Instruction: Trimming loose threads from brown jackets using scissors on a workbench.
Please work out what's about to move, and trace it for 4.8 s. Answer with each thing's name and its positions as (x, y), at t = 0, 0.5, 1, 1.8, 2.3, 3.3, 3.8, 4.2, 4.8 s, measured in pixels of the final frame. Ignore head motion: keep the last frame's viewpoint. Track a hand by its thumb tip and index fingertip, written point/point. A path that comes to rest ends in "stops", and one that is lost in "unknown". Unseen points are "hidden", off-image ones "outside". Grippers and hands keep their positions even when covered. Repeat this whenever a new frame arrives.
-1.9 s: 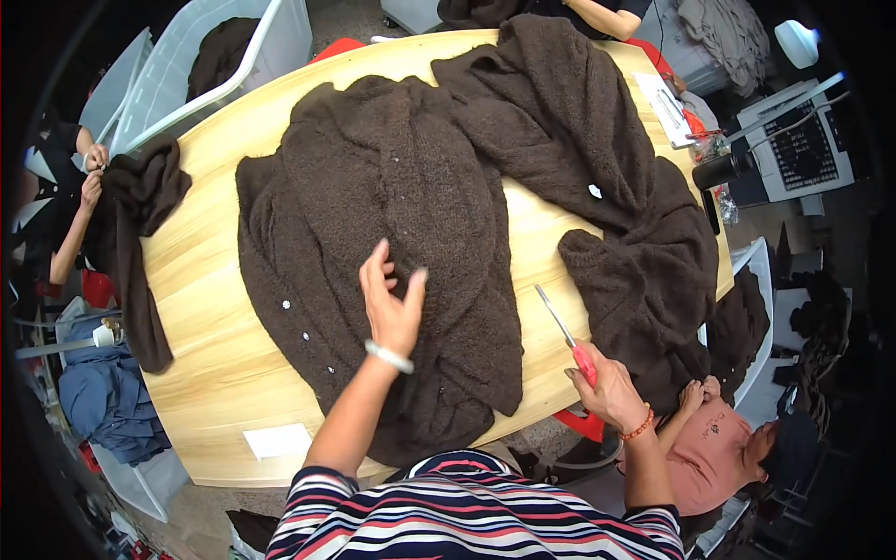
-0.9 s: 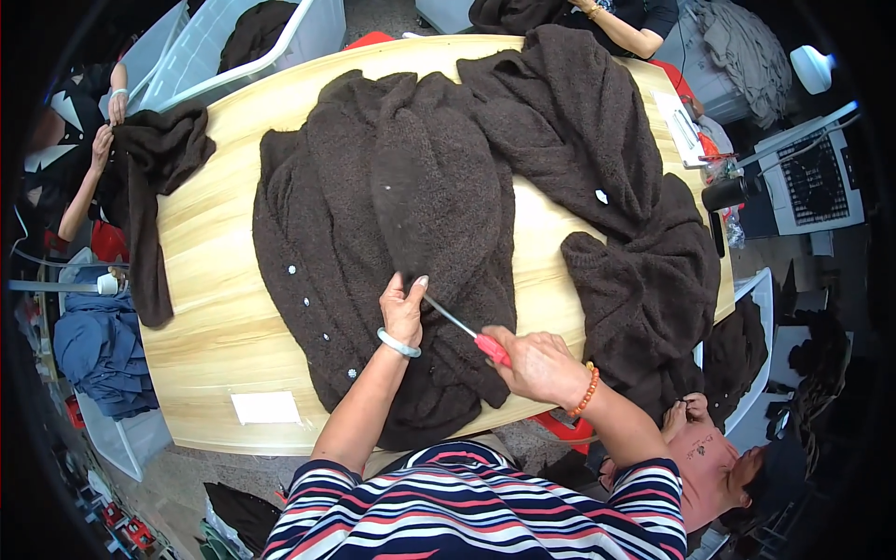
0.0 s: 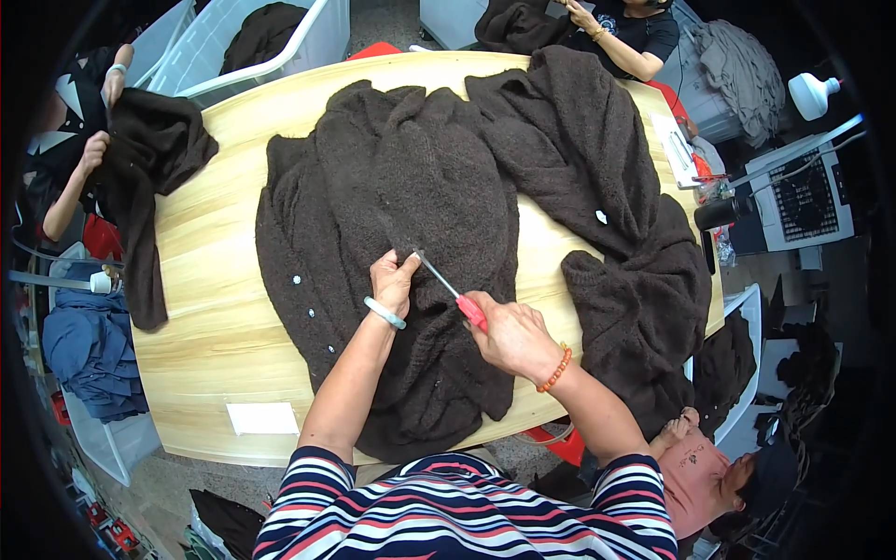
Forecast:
red-handled tool with metal tip: (468, 308) (462, 303) (459, 302) (459, 310) (454, 281) (452, 305) (441, 400) (435, 411) (417, 404)
brown buttoned knit jacket: (392, 245) (391, 245) (391, 245) (389, 242) (391, 241) (389, 252) (390, 264) stops
left hand: (420, 255)/(419, 248) (417, 257)/(415, 249) (414, 257)/(412, 247) (402, 246)/(401, 239) (395, 204)/(395, 198) (396, 236)/(394, 231) (352, 354)/(337, 331) (350, 371)/(320, 349) (375, 370)/(353, 345)
right hand: (473, 324)/(473, 299) (470, 322)/(470, 299) (465, 318)/(468, 300) (464, 326)/(465, 304) (453, 298)/(458, 276) (453, 326)/(455, 303) (448, 411)/(437, 387) (442, 422)/(431, 398) (427, 413)/(425, 397)

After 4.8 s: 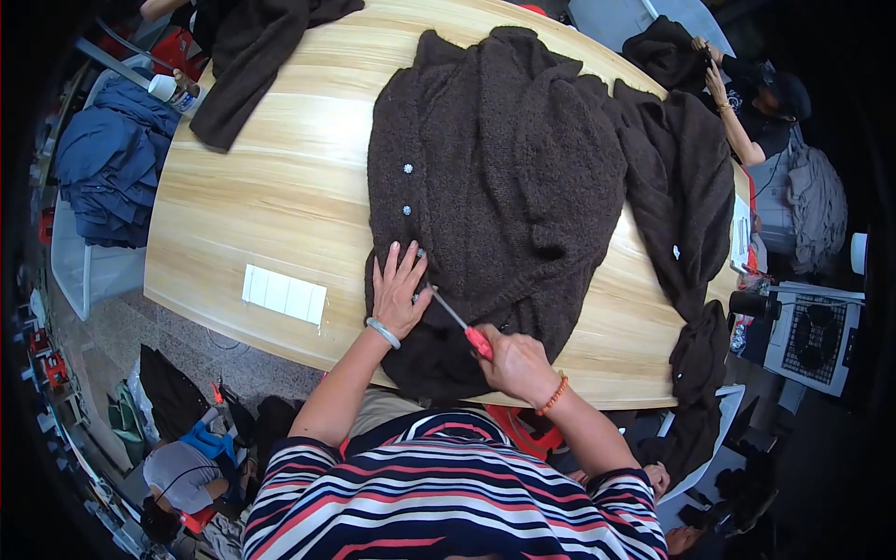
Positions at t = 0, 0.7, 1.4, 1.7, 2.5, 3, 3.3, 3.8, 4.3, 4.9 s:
red-handled tool with metal tip: (473, 337) (472, 315) (466, 271) (458, 248) (469, 311) (448, 311) (464, 312) (483, 340) (521, 378) hidden
brown buttoned knit jacket: (493, 196) (493, 196) (496, 192) (494, 192) (485, 195) (483, 195) (484, 195) (488, 200) (534, 173) (683, 298)
left hand: (431, 290)/(422, 255) (400, 233)/(397, 211) (411, 184)/(407, 177) (409, 185)/(410, 183) (392, 231)/(382, 212) (385, 245)/(387, 233) (407, 263)/(408, 243) (408, 284)/(413, 255) (524, 245)/(546, 247) (675, 439)/(709, 438)
right hand: (481, 350)/(482, 334) (477, 330)/(478, 311) (469, 284)/(473, 268) (461, 263)/(469, 249) (477, 325)/(474, 302) (462, 325)/(463, 305) (476, 327)/(475, 306) (494, 356)/(496, 338) (525, 391)/(529, 370) (542, 353)/(548, 335)

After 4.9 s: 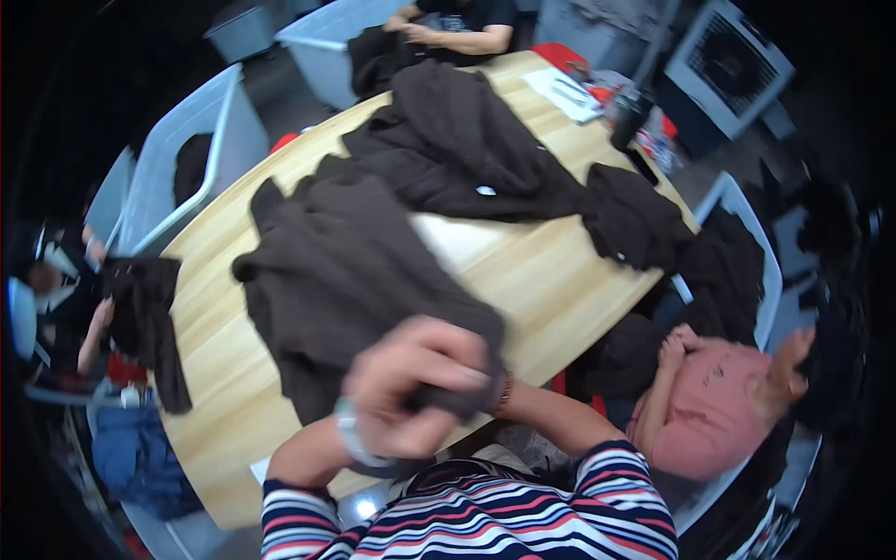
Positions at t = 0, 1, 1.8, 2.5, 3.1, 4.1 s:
red-handled tool with metal tip: hidden (602, 331) (504, 348) (507, 359) (502, 357) (515, 326)
brown buttoned knit jacket: (367, 280) (355, 296) (355, 296) (308, 300) (301, 319) (377, 319)
left hand: (448, 399)/(469, 374) (395, 325)/(361, 309) (314, 354)/(278, 340) (220, 312)/(225, 319) (220, 291)/(228, 293) (364, 396)/(361, 390)
right hand: (410, 388)/(397, 373) (595, 342)/(599, 325) (508, 365)/(501, 340) (510, 374)/(504, 347) (508, 373)/(502, 347) (509, 344)/(500, 318)

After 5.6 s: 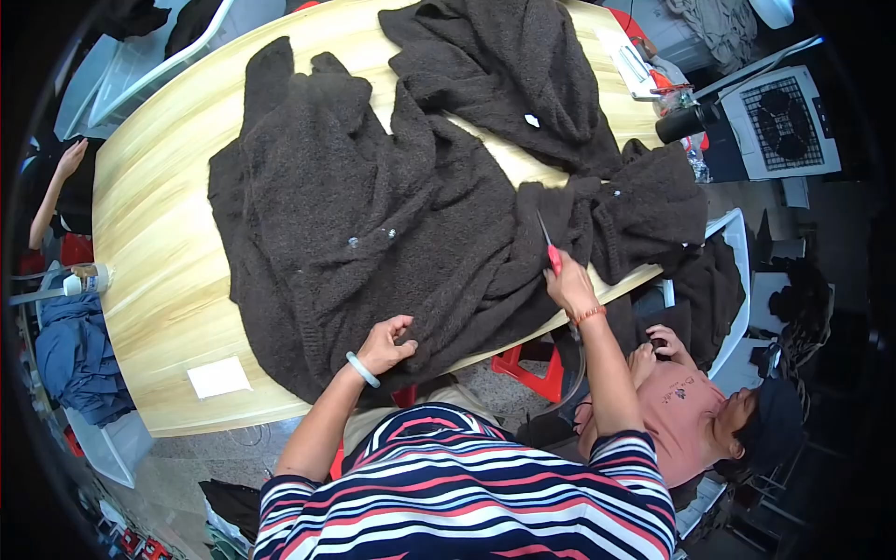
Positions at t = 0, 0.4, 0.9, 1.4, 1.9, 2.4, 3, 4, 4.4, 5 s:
red-handled tool with metal tip: (553, 256) (579, 304) (532, 387) (533, 366) (528, 359) (522, 357) (543, 335) (534, 373) (519, 374) (435, 174)
brown buttoned knit jacket: (399, 238) (406, 238) (400, 244) (401, 237) (397, 232) (402, 232) (406, 228) (403, 236) (385, 230) (363, 228)
left hand: (417, 342)/(414, 324) (483, 306)/(491, 305) (481, 309)/(487, 311) (487, 317)/(487, 314) (480, 295)/(467, 305) (479, 300)/(479, 302) (494, 260)/(494, 254) (494, 276)/(491, 258) (451, 302)/(441, 299) (351, 252)/(319, 227)
right hand: (546, 271)/(553, 251) (569, 315)/(578, 294) (533, 402)/(535, 382) (531, 382)/(535, 357) (529, 372)/(533, 353) (523, 372)/(524, 351) (540, 350)/(544, 324) (532, 391)/(530, 370) (520, 387)/(515, 365) (452, 188)/(424, 166)

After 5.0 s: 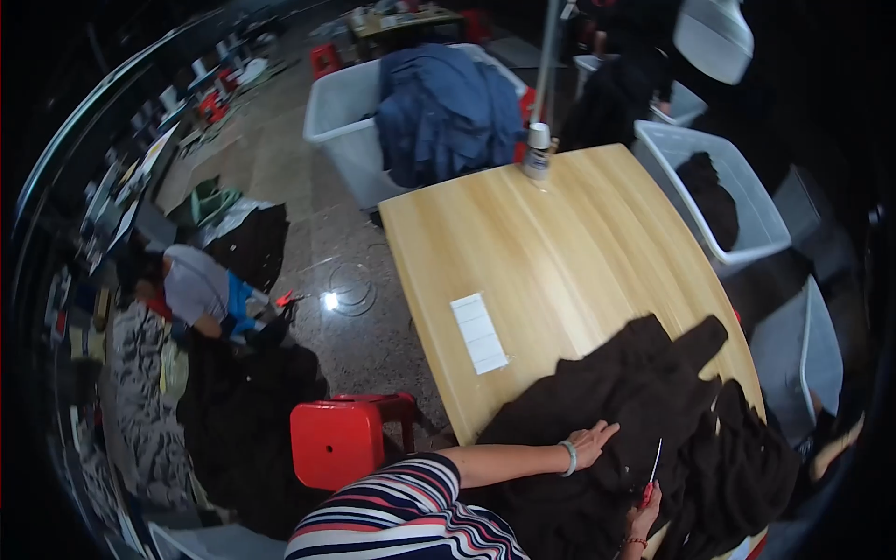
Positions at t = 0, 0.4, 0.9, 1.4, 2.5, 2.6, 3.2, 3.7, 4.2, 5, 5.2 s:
red-handled tool with metal tip: (648, 490) (658, 474) (628, 456) (623, 458) (597, 462) (599, 473) (570, 483) (573, 486) (563, 492) (572, 521) (574, 524)
brown buttoned knit jacket: (602, 448) (600, 446) (594, 436) (589, 437) (584, 442) (592, 446) (607, 449) (601, 449) (599, 453) (599, 462) (601, 464)
left hand: (597, 451)/(615, 424) (597, 413)/(609, 401) (551, 401)/(558, 397) (562, 401)/(552, 383) (527, 407)/(532, 394) (527, 403)/(530, 395) (531, 410)/(537, 403) (536, 408)/(536, 413) (541, 414)/(543, 417) (552, 444)/(555, 444) (559, 451)/(562, 455)
right hand: (639, 504)/(654, 482) (638, 482)/(648, 467) (610, 470)/(615, 459) (607, 473)/(612, 461) (588, 471)/(601, 454) (590, 479)/(602, 461) (565, 495)/(576, 476) (567, 495)/(577, 478) (558, 501)/(567, 487) (564, 529)/(573, 518) (565, 531)/(577, 518)

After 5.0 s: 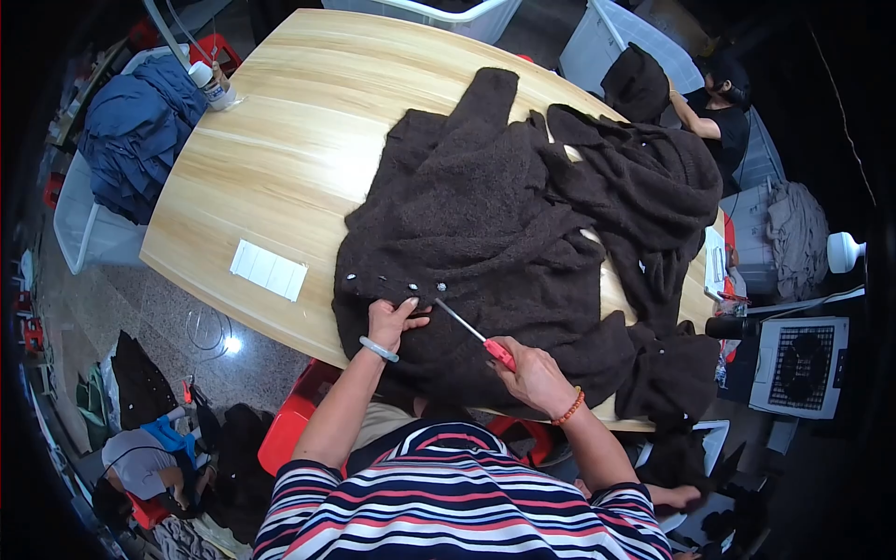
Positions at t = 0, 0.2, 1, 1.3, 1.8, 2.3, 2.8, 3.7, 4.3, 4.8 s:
red-handled tool with metal tip: (496, 350) (501, 351) (510, 349) (498, 346) (481, 351) (461, 344) (522, 409) (550, 376) (566, 357) (532, 372)
brown buttoned knit jacket: (476, 273) (478, 274) (473, 273) (471, 271) (466, 270) (480, 278) (524, 305) (692, 390) (684, 361) (684, 361)
brown buttoned knit jacket: hidden hidden hidden hidden hidden hidden hidden (526, 257) (475, 233) (476, 229)
left hand: (415, 297)/(419, 293) (424, 298)/(433, 298) (436, 286)/(444, 288) (405, 284)/(416, 283) (398, 292)/(405, 294) (393, 304)/(394, 307) (394, 358)/(389, 349) (626, 448)/(647, 441) (510, 286)/(508, 262) (482, 274)/(490, 267)
right hand: (494, 363)/(495, 345) (500, 364)/(499, 342) (510, 361)/(512, 344) (499, 358)/(499, 339) (484, 365)/(484, 347) (469, 360)/(471, 342) (520, 423)/(524, 408) (709, 427)/(720, 423) (561, 368)/(574, 344) (532, 385)/(535, 364)

